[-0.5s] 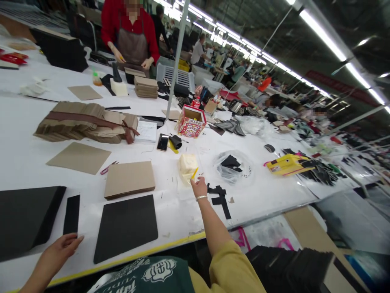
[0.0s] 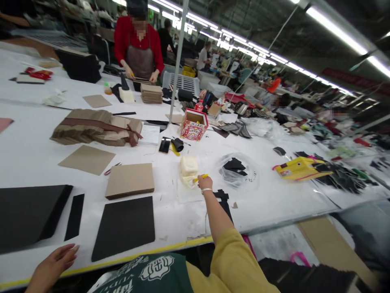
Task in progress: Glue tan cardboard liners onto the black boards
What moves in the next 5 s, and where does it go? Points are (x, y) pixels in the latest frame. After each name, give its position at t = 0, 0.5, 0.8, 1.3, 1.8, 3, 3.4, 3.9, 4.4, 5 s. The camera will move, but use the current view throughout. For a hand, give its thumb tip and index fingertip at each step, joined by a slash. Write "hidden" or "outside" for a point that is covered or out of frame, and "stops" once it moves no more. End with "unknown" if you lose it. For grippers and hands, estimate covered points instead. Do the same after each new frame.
yellow glue brush: (202, 177) (202, 182) (196, 190) (205, 188) (123, 172) hidden (166, 177) (166, 181) (151, 177) (163, 185)
tan cardboard liner: hidden hidden hidden hidden (130, 174) (130, 174) (130, 174) (128, 172) (109, 159) (126, 181)
right hand: (204, 181)/(207, 178) (196, 184)/(196, 183) (195, 191)/(194, 188) (204, 184)/(204, 186) (120, 172)/(122, 172) unknown

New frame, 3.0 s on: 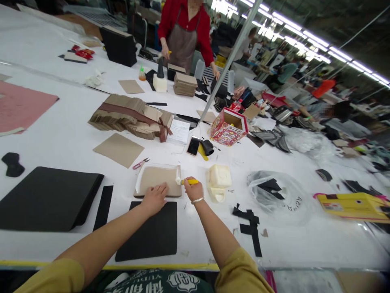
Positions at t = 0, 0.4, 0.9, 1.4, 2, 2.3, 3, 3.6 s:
yellow glue brush: hidden (205, 198) (207, 205) (188, 195) (206, 212) (198, 232) (181, 227) (179, 225)
tan cardboard liner: (158, 180) (158, 180) (158, 177) (146, 166) (162, 195) (160, 226) (151, 224) (149, 223)
left hand: (165, 199)/(168, 189) (168, 197)/(168, 189) (161, 188)/(163, 188) (130, 188)/(127, 187) (121, 213)/(123, 205) (129, 231)/(129, 233) (124, 232)/(123, 238) (124, 231)/(121, 238)

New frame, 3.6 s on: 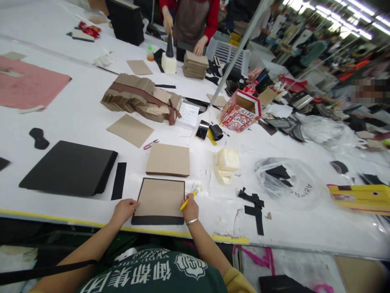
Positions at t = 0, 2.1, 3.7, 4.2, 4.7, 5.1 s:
yellow glue brush: (188, 201) (183, 205) hidden (262, 198) (196, 205) (192, 198)
black fabric strip: (250, 198) (250, 198) (250, 198) (251, 196) (186, 208) (166, 197)
left hand: (138, 202)/(136, 208) (60, 169)/(52, 168) unknown

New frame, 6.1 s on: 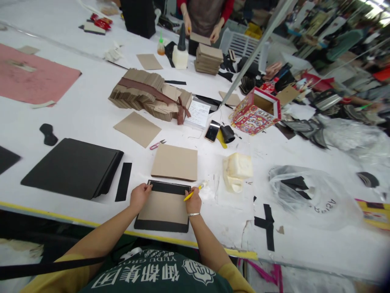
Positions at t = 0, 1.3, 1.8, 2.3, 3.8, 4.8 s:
yellow glue brush: (193, 193) (189, 198) (188, 208) (169, 218) (169, 163) (201, 176)
black board: (72, 167) (72, 167) (86, 165) (79, 185) (166, 210) (166, 210)
left hand: (152, 185)/(149, 192) (163, 205)/(164, 190) (63, 169)/(36, 159) (35, 198)/(42, 191) (181, 197)/(186, 179) (180, 196)/(186, 180)
right hand: (188, 192)/(191, 190) (185, 198)/(185, 190) (181, 207)/(185, 197) (158, 218)/(164, 210) (167, 160)/(167, 162) (198, 176)/(196, 172)

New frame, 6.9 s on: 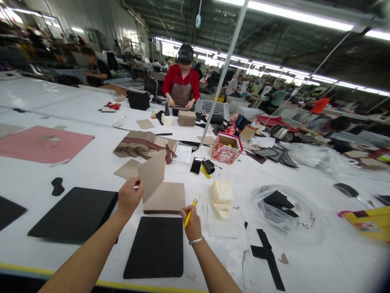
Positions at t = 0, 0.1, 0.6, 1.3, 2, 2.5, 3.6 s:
yellow glue brush: (191, 212) (183, 210) (194, 208) (185, 240) (183, 237) (182, 235) (191, 228)
tan cardboard liner: (152, 175) (143, 172) (158, 194) (157, 240) (154, 238) (154, 238) (157, 243)
left hand: (144, 185)/(144, 182) (134, 183)/(133, 181) (125, 199)/(130, 195) (136, 236)/(135, 241) (135, 234)/(134, 240) (137, 232)/(134, 238) (148, 248)/(157, 242)
right hand: (183, 211)/(185, 211) (177, 207)/(179, 207) (185, 205)/(190, 204) (182, 236)/(182, 238) (179, 233)/(180, 235) (179, 233)/(180, 233) (186, 223)/(187, 221)

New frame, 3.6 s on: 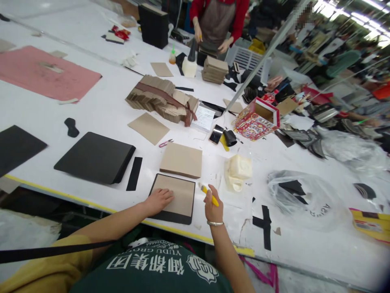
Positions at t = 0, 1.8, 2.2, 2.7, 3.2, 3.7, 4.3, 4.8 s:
yellow glue brush: (210, 195) (266, 224) (239, 215) (204, 202) (198, 187) (198, 186) (203, 186) (193, 197)
black fabric strip: (260, 222) (262, 215) (228, 219) (180, 196) (176, 183) (175, 182) (177, 181) (183, 184)
left hand: (165, 201)/(173, 198) (166, 207)/(173, 205) (196, 210)/(198, 193) (166, 191)/(163, 195) (160, 178)/(157, 184) (161, 178)/(157, 184) (159, 178)/(155, 181) (165, 198)/(168, 184)
right hand: (206, 191)/(205, 189) (266, 223)/(263, 220) (229, 212)/(233, 209) (198, 199)/(201, 198) (193, 186)/(196, 184) (193, 184)/(197, 183) (197, 184)/(202, 182) (190, 196)/(191, 190)

